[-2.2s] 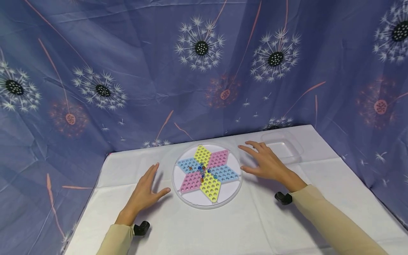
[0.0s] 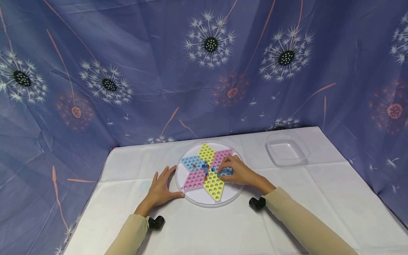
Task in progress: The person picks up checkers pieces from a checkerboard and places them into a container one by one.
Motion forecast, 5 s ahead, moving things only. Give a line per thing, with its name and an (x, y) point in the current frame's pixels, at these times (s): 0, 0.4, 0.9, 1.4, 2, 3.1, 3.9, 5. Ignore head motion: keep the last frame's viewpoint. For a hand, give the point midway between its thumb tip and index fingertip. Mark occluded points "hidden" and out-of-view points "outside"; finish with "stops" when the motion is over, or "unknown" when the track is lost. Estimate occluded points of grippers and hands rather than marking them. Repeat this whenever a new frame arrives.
light blue marble: (220, 175) (219, 175) (220, 173) (221, 160) (220, 153) (236, 144) (268, 137) (274, 142)

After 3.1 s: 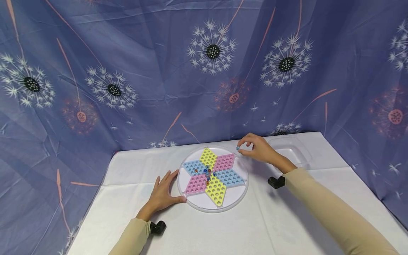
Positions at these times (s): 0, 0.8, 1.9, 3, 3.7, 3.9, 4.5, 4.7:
light blue marble: (238, 148) (269, 141) (276, 147) (275, 151) (278, 151) (279, 151) (282, 152) (282, 152)
right hand: (242, 150) (274, 142) (279, 147) (278, 151) (280, 150) (281, 149) (278, 141) (276, 139)

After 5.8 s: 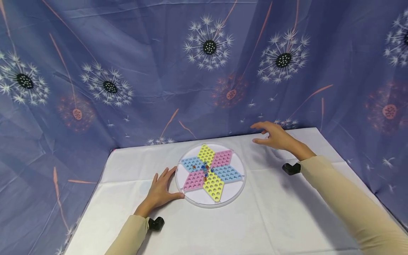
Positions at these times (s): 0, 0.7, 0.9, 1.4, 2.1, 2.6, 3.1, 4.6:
dark blue marble: (212, 170) (212, 170) (212, 170) (212, 170) (212, 170) (212, 170) (212, 170) (208, 154)
right hand: (256, 135) (223, 154) (217, 158) (214, 168) (216, 172) (216, 172) (216, 171) (211, 156)

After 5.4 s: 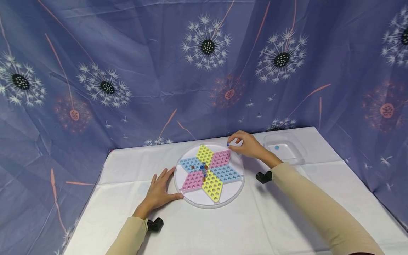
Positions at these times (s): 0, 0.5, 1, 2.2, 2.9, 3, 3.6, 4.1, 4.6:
dark blue marble: (228, 145) (250, 139) (265, 136) (269, 144) (269, 146) (269, 146) (277, 153) (285, 160) (285, 160)
right hand: (232, 146) (254, 139) (270, 136) (275, 144) (275, 147) (275, 147) (274, 146) (274, 144) (269, 139)

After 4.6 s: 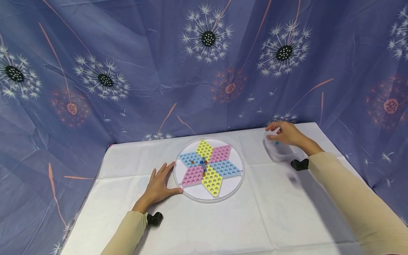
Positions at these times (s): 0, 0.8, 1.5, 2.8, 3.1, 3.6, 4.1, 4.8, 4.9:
right hand: (270, 134) (258, 132) (236, 136) (208, 154) (207, 157) stops

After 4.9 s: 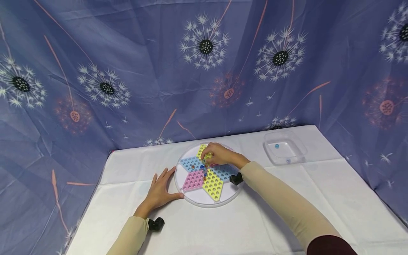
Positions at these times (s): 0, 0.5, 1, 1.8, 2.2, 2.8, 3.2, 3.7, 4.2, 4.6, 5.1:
dark gray glass marble: (203, 160) (203, 153) (204, 153) (218, 144) (233, 139) (254, 135) (265, 134) (270, 137) (273, 142) stops
right hand: (207, 162) (207, 156) (207, 153) (222, 146) (237, 140) (258, 135) (269, 135) (274, 137) (276, 142) stops

